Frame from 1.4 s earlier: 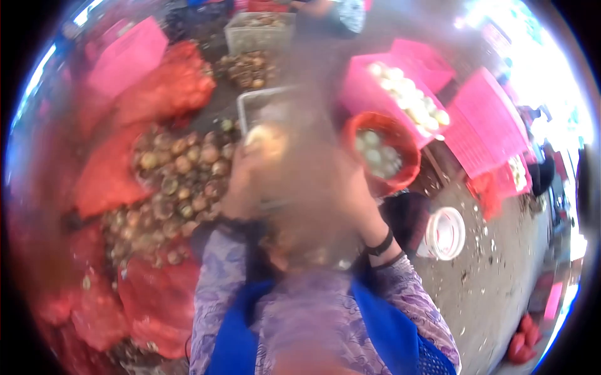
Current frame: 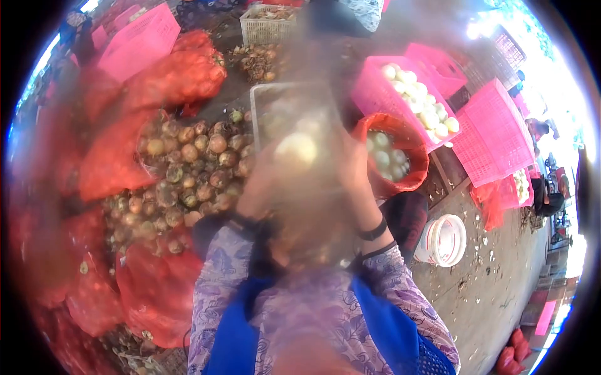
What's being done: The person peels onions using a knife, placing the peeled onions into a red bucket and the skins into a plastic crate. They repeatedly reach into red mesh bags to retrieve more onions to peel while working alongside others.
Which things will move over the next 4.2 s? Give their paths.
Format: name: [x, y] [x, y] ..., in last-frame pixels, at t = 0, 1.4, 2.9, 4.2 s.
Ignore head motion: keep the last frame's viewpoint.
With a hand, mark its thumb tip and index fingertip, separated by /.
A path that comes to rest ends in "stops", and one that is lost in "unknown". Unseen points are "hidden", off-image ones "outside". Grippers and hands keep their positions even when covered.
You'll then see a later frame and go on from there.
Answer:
pale partly peeled onion: [296, 151] [297, 150] [298, 152] [282, 154]
left hand: [297, 162]/[294, 129] [285, 152]/[291, 137] [290, 161]/[289, 136] [286, 160]/[279, 132]
right hand: [330, 137]/[330, 129] [313, 147]/[314, 127] [318, 144]/[317, 135] [304, 143]/[305, 139]

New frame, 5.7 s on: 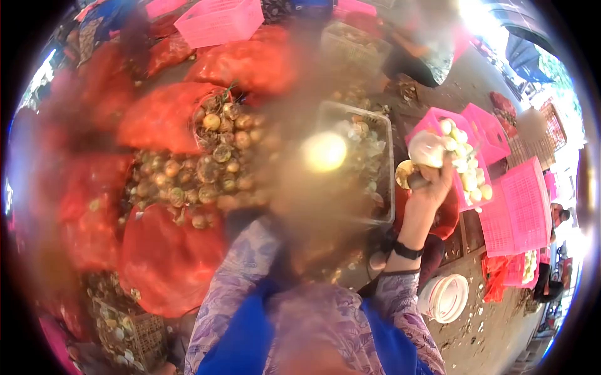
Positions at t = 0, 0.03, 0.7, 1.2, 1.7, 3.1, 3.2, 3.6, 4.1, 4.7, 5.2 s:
pale partly peeled onion: [325, 152] [325, 150] [346, 154] [450, 184] hidden hidden hidden hidden hidden hidden hidden
curved-blade knife: [454, 157] [455, 157] [444, 191] [437, 211] [431, 219] hidden hidden hidden hidden hidden [416, 180]
large golden-brown onion: hidden hidden hidden hidden hidden hidden hidden [278, 128] [255, 169] [385, 181] [381, 182]
left hand: [315, 163]/[328, 143] [315, 162]/[328, 143] [354, 170]/[344, 129] [449, 187]/[454, 182] [388, 210]/[393, 217] [280, 137]/[277, 127] [280, 137]/[276, 130] [283, 140]/[282, 132] [257, 167]/[254, 155] [384, 168]/[389, 162] [372, 170]/[382, 169]
right hand: [443, 151]/[434, 142] [433, 146]/[427, 141] [377, 186]/[383, 177] [428, 214]/[434, 202] [396, 227]/[403, 198] [370, 212]/[371, 208] [369, 212]/[371, 208] [368, 216]/[370, 212] [366, 210]/[368, 206] [389, 186]/[397, 176] [394, 183]/[390, 185]

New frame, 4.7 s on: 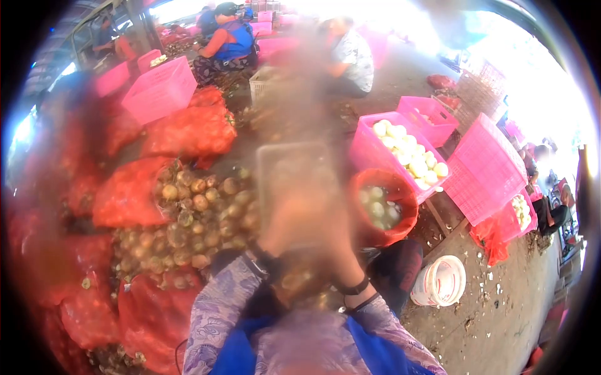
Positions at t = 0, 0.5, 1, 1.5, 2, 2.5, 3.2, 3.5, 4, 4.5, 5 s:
curved-blade knife: hidden [345, 189] [335, 183] [340, 184] [340, 177] [309, 193] [309, 193] [308, 193] [308, 193] [305, 184] [301, 189]
large golden-brown onion: [310, 200] [308, 202] [305, 199] [302, 203] [279, 176] [272, 178] [279, 190] [290, 192] [272, 196] [282, 193] [281, 191]
left hand: [303, 189]/[309, 183] [295, 195]/[307, 191] [297, 196]/[306, 189] [304, 195]/[304, 180] [288, 180]/[277, 161] [282, 174]/[280, 159] [271, 175]/[280, 170] [290, 184]/[289, 172] [260, 178]/[270, 175] [282, 174]/[284, 174] [280, 177]/[279, 175]
right hand: [314, 203]/[321, 192] [326, 199]/[324, 202] [325, 207]/[327, 205] [322, 205]/[328, 196] [338, 197]/[330, 190] [312, 205]/[308, 202] [329, 217]/[321, 213] [301, 227]/[299, 223] [314, 212]/[311, 217] [296, 205]/[299, 183] [285, 211]/[289, 198]

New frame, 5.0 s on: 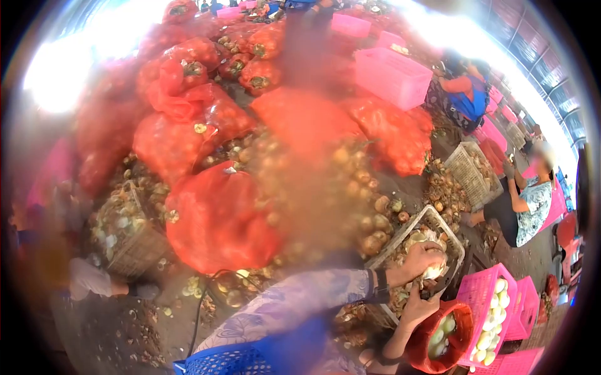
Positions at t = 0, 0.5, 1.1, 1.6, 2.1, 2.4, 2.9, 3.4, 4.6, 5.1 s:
curved-blade knife: [444, 279] [479, 287] [475, 291] [446, 285] [456, 278] [453, 278] hidden hidden hidden hidden
large golden-brown onion: [431, 264] [439, 280] [439, 259] [438, 227] [458, 254] [449, 253] [446, 245] [446, 251] [436, 253] [442, 252]
left hand: [442, 256]/[441, 253] [441, 277]/[454, 264] [438, 269]/[446, 243] [441, 242]/[446, 219] [456, 262]/[466, 247] [438, 250]/[449, 253] [439, 243]/[450, 247] [445, 256]/[451, 251] [431, 244]/[439, 242] [433, 234]/[447, 242]
right hand: [419, 281]/[431, 276] [454, 282]/[460, 279] [447, 290]/[454, 289] [435, 289]/[442, 290] [450, 268]/[456, 263] [443, 274]/[448, 270] [439, 284]/[456, 274] [426, 282]/[441, 272] [415, 293]/[425, 287] [433, 289]/[454, 277]

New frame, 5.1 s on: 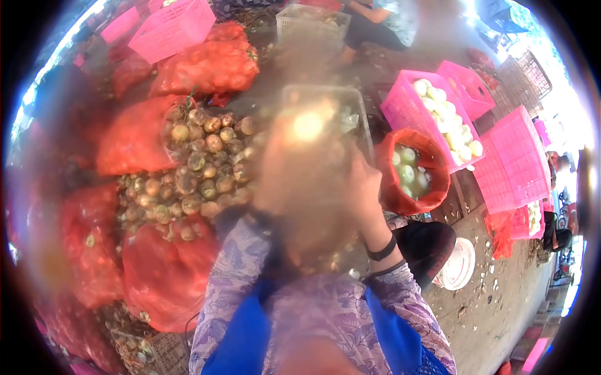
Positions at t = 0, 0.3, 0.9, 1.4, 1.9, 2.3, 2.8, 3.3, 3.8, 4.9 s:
curved-blade knife: hidden hidden hidden hidden [328, 142] [334, 138] [337, 136] [336, 141] [353, 132] [381, 128]
large golden-brown onion: [306, 126] [316, 125] [296, 129] [294, 127] [316, 151] [316, 150] [321, 149] [315, 148] [320, 148] [326, 157]
left hand: [277, 122]/[304, 111] [286, 127]/[302, 116] [301, 137]/[301, 112] [314, 141]/[301, 106] [320, 154]/[325, 126] [314, 152]/[322, 127] [321, 152]/[326, 129] [310, 171]/[312, 154] [322, 163]/[320, 130] [308, 168]/[312, 135]
right hand: [340, 162]/[348, 133] [325, 158]/[335, 127] [348, 158]/[352, 130] [360, 179]/[353, 153] [340, 153]/[338, 126] [340, 156]/[340, 132] [344, 149]/[345, 131] [344, 150]/[345, 133] [348, 140]/[353, 120] [358, 141]/[351, 143]

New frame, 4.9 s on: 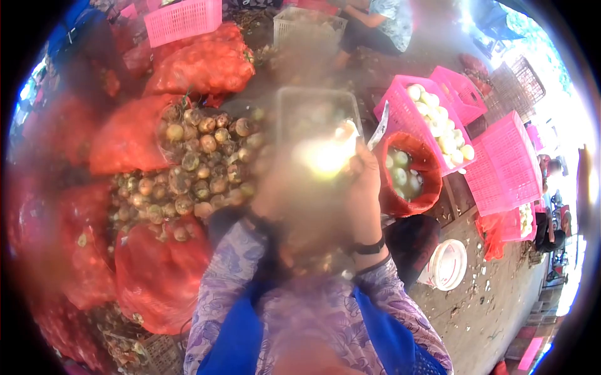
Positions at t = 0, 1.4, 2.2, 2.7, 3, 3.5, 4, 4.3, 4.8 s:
curved-blade knife: [378, 130] [338, 139] [346, 127] [373, 128] [383, 133] [389, 130] [339, 127] [325, 149] hidden
large golden-brown onion: [324, 157] [303, 141] [313, 147] [308, 157] [316, 146] [309, 153] [289, 140] [294, 140] [304, 146]
left hand: [306, 168]/[310, 136] [313, 154]/[312, 133] [305, 151]/[309, 127] [300, 165]/[310, 138] [305, 160]/[309, 142] [290, 150]/[303, 138] [295, 150]/[285, 116] [313, 153]/[297, 113] [316, 159]/[300, 118]
right hand: [356, 143]/[349, 145] [334, 151]/[341, 129] [348, 141]/[337, 143] [344, 141]/[342, 138] [344, 142]/[349, 140] [376, 132]/[355, 125] [336, 145]/[341, 121] [325, 168]/[323, 130] [334, 149]/[332, 131]

